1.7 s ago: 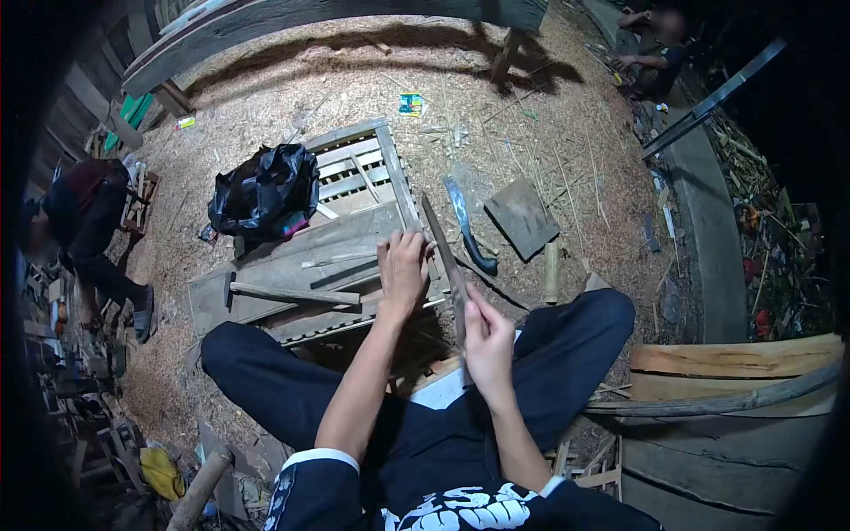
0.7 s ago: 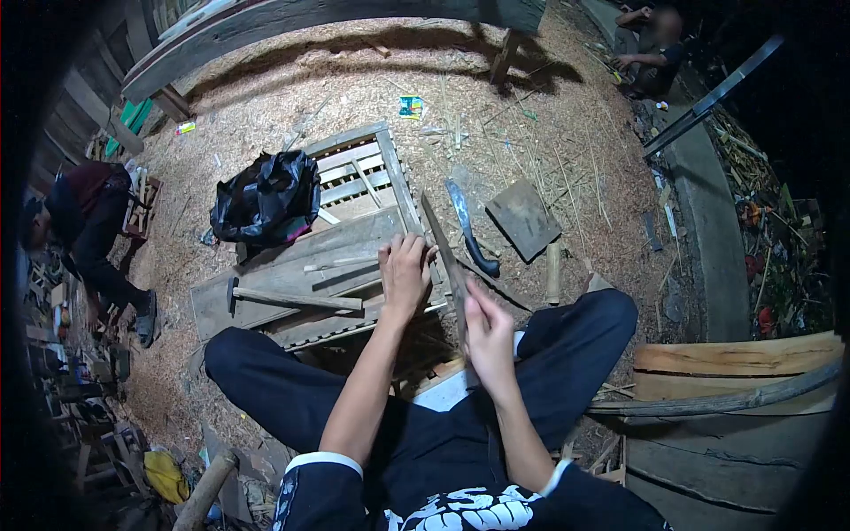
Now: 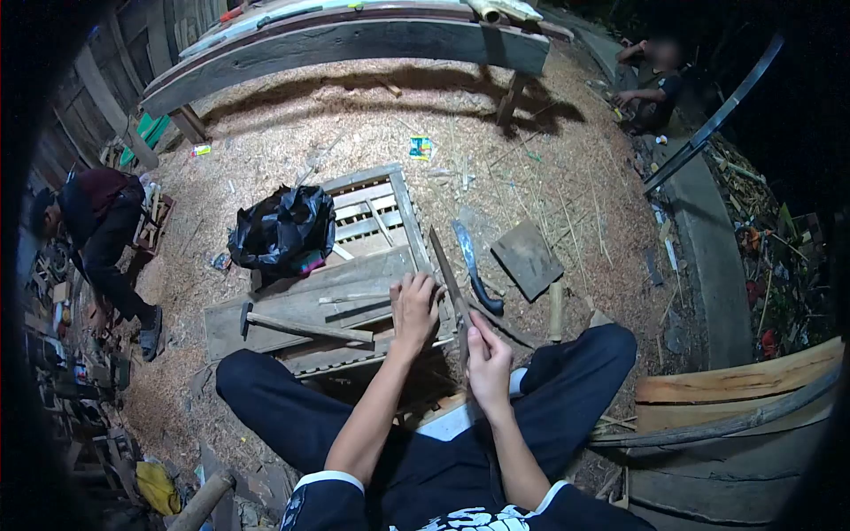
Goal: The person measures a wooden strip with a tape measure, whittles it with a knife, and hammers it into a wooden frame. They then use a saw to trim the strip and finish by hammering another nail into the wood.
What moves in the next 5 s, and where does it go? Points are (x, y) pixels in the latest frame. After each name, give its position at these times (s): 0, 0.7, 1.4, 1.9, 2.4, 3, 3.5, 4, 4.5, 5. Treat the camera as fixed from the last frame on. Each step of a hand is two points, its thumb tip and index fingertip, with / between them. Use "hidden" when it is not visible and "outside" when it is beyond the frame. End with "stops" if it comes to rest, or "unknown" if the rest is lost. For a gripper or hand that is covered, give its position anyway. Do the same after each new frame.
hand saw with brown handle: (450, 285) (356, 279) (378, 268) (365, 266) stops
long bamboo strip: (380, 296) (289, 303) (233, 326) (257, 322) (311, 302) (319, 298) (310, 306) (300, 306) (294, 289) (301, 287)
left hand: (441, 288)/(435, 284) (335, 282)/(331, 279) (277, 314)/(264, 302) (305, 313)/(293, 296) (358, 303)/(354, 284) (362, 290)/(358, 274) (351, 293)/(351, 280) (352, 300)/(347, 291) (344, 289)/(333, 281) (354, 304)/(358, 270)
right hand: (471, 329)/(472, 310) (378, 359)/(380, 332) (369, 311)/(376, 285) (374, 301)/(366, 273) (381, 303)/(372, 277) (382, 284)/(376, 268) (377, 282)/(368, 271) (377, 298)/(365, 285) (379, 271)/(373, 267) (373, 284)/(369, 276)

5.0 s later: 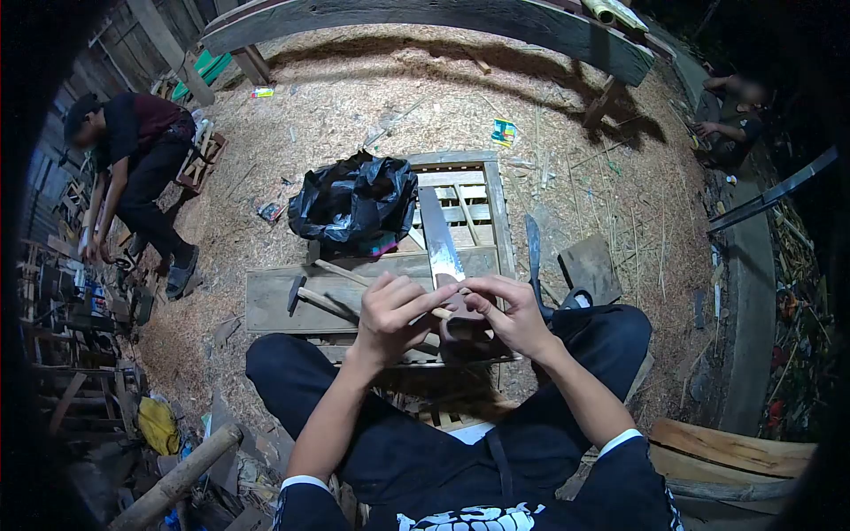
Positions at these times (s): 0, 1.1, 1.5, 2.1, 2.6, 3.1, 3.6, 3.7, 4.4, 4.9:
hand saw with brown handle: (445, 262) (445, 262) (445, 262) (445, 262) (445, 262) (445, 262) (458, 259) (462, 255) (452, 206) (452, 206)
short bamboo piece: (465, 291) (466, 307) (466, 304) (461, 301) (497, 270) (484, 304) (486, 294) (493, 285) (489, 222) (481, 283)
left hand: (438, 314)/(456, 282) (441, 311)/(453, 297) (445, 309)/(455, 286) (437, 305)/(449, 288) (460, 305)/(453, 280) (453, 302)/(442, 290) (442, 291)/(439, 279) (440, 291)/(436, 281) (455, 312)/(448, 301) (448, 314)/(445, 300)
right hand: (466, 297)/(461, 286) (483, 312)/(482, 307) (478, 311)/(481, 303) (471, 306)/(477, 296) (503, 273)/(508, 263) (487, 306)/(494, 300) (495, 296)/(496, 291) (506, 285)/(506, 286) (494, 222)/(494, 218) (487, 291)/(494, 277)

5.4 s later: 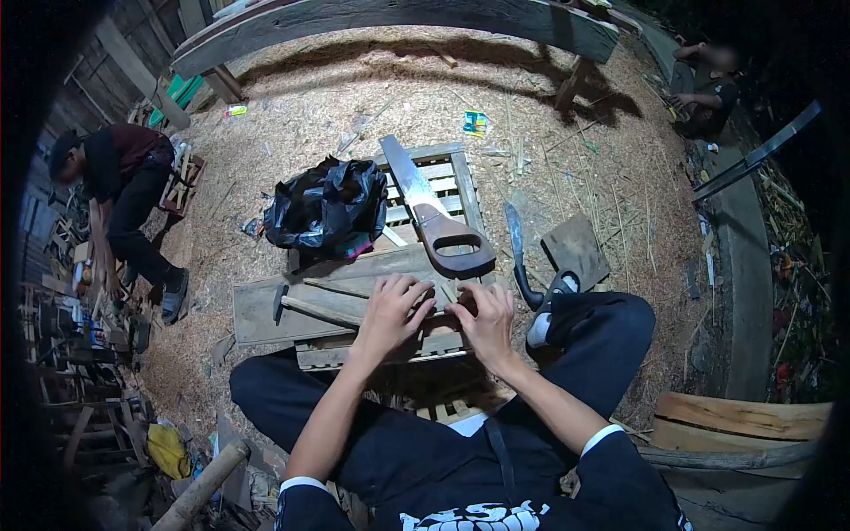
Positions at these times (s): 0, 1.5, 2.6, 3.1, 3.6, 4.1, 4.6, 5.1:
long bamboo strip: (368, 295) (368, 295) (368, 295) (368, 295) (368, 295) (366, 299) (368, 296) (392, 297)
short bamboo piece: (449, 295) (451, 297) (435, 291) (413, 290) (407, 285) stops
left hand: (432, 301)/(430, 283) (443, 291)/(442, 280) (425, 296)/(425, 281) (410, 297)/(412, 280) (409, 306)/(407, 277) (383, 298)/(382, 290) (395, 304)/(389, 291) (403, 309)/(415, 289)
right hand: (450, 304)/(461, 286) (460, 302)/(472, 295) (443, 294)/(444, 282) (425, 297)/(425, 287) (433, 285)/(435, 277) (418, 305)/(415, 286) (432, 308)/(429, 292) (440, 306)/(439, 295)

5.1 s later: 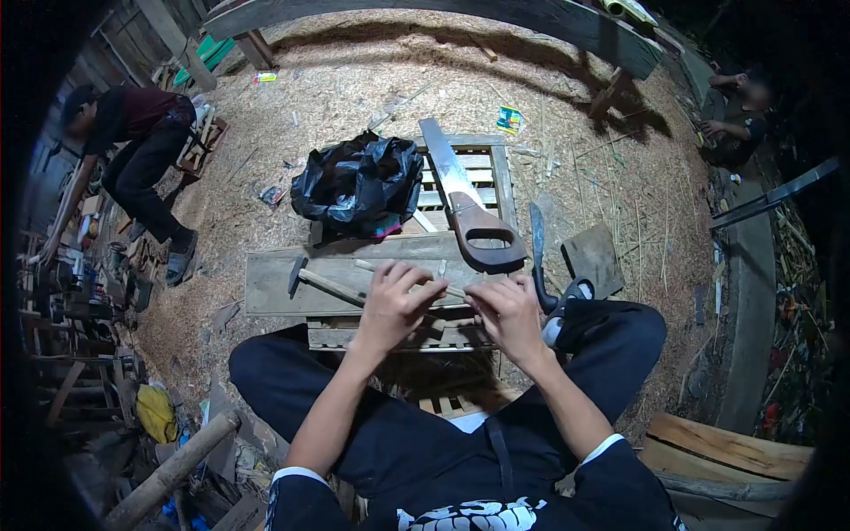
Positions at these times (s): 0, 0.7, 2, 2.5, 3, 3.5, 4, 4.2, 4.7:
hand saw with brown handle: (456, 187) (456, 187) (456, 187) (456, 187) (456, 187) (473, 186) (469, 185) (470, 187) (470, 174)
long bamboo strip: (418, 283) (439, 265) (447, 262) (448, 264) (448, 264) (431, 270) (422, 274) (426, 264) (426, 264)
left hand: (430, 297)/(446, 278) (455, 284)/(456, 260) (510, 313)/(521, 285) (515, 323)/(523, 286) (512, 298)/(516, 265) (446, 277)/(428, 247) (444, 285)/(424, 246) (448, 314)/(435, 247) (451, 298)/(433, 234)
right hand: (469, 298)/(469, 287) (461, 313)/(466, 291) (565, 314)/(564, 306) (576, 312)/(576, 303) (527, 302)/(533, 282) (482, 263)/(491, 240) (475, 286)/(476, 239) (487, 309)/(469, 269) (491, 287)/(472, 259)

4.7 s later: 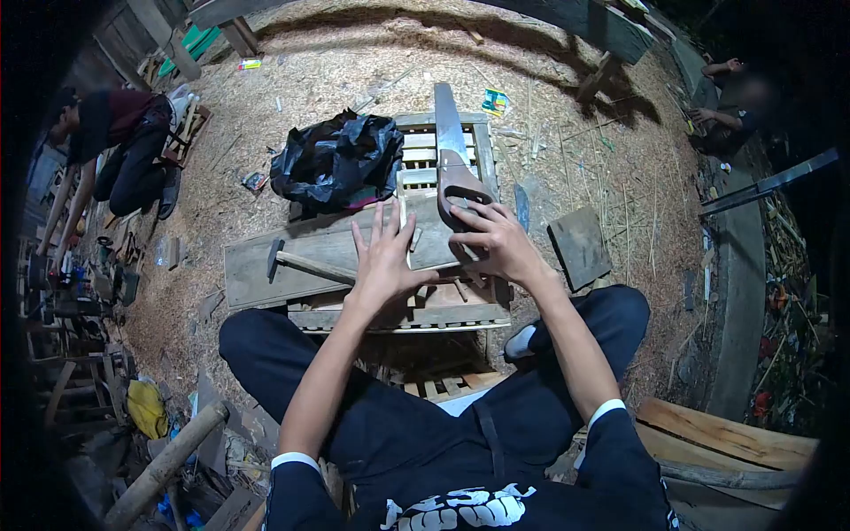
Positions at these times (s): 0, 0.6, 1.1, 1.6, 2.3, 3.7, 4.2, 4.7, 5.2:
short bamboo piece: hidden (478, 273) (468, 273) (456, 273) (461, 277) (459, 252) (455, 252) (458, 269) (459, 263)
left hand: (433, 277)/(413, 212) (437, 266)/(410, 209) (435, 259)/(415, 210) (449, 290)/(454, 264) (450, 278)/(450, 270) (440, 270)/(432, 195) (440, 274)/(435, 195) (446, 285)/(450, 232) (454, 269)/(453, 249)
right hand: (473, 266)/(453, 236) (482, 279)/(490, 274) (459, 290)/(471, 289) (462, 281)/(457, 281) (473, 282)/(468, 275) (464, 258)/(468, 254) (463, 259)/(468, 255) (462, 280)/(467, 273) (463, 277)/(467, 268)

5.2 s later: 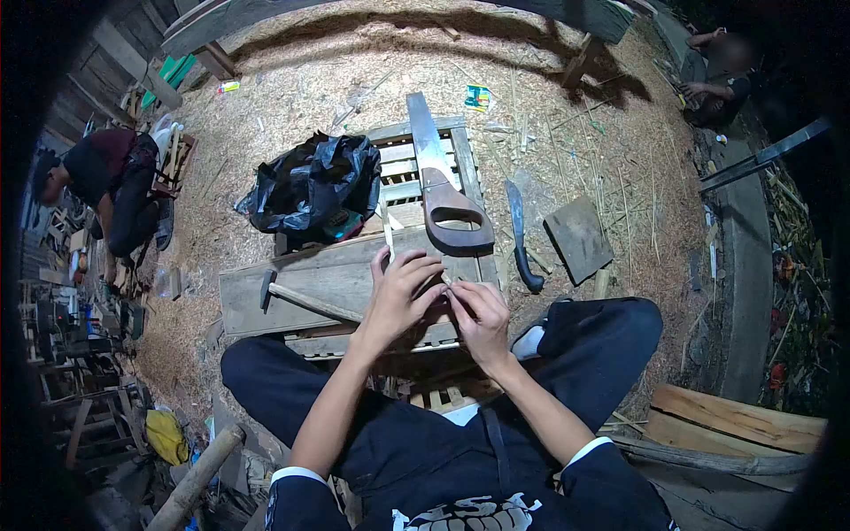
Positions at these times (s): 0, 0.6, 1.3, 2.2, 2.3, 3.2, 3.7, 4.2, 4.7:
hammer with wooden handle: hidden hidden (293, 310) (357, 312) (356, 311) (353, 311) (347, 309) (354, 307) (357, 310)
short bamboo piece: (446, 280) (445, 279) (292, 314) (342, 289) (341, 287) (338, 288) (343, 284) stops
left hand: (441, 287)/(439, 266) (441, 288)/(439, 264) (290, 319)/(287, 309) (337, 292)/(334, 284) stops
right hand: (451, 294)/(455, 285) (454, 294)/(456, 285) (338, 320)/(326, 291) (400, 333)/(403, 307) (398, 331)/(400, 302) (398, 332)/(395, 302) (395, 332)/(393, 300) (394, 333)/(396, 301) (395, 335)/(399, 309)

